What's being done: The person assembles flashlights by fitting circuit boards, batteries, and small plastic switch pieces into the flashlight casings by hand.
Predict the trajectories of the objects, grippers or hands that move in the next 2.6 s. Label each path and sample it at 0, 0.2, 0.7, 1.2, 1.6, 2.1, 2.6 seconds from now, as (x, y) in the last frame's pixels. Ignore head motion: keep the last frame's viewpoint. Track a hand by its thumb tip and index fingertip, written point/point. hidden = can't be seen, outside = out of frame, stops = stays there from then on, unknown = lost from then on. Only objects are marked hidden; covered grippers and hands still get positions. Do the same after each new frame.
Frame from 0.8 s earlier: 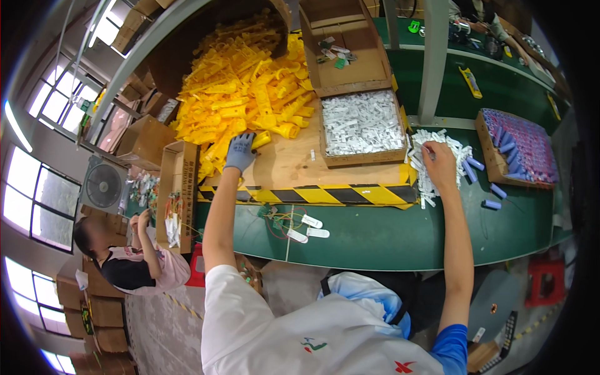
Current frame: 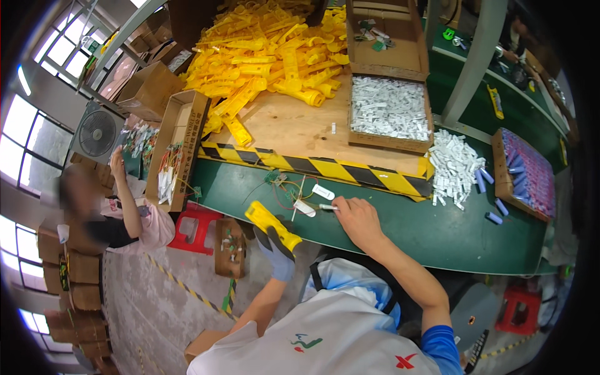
yellow flashlight casing: (273, 226) (307, 225) (379, 193) (380, 216) (389, 238) (403, 170) (419, 160)
white LED circuit board with wires: (328, 207) (353, 185) (381, 181) (377, 200) hidden hidden hidden
left hand: (271, 227)/(264, 216) (308, 230)/(302, 215) (369, 208)/(370, 188) (368, 226)/(375, 211) (372, 239)/(377, 224) (396, 200)/(396, 168) (418, 186)/(414, 154)
right hand: (336, 211)/(340, 206) (356, 194)/(358, 184) (403, 198)/(406, 192) (405, 222)/(410, 202) (399, 250)/(393, 227) (415, 211)/(414, 209) (436, 238)/(453, 218)

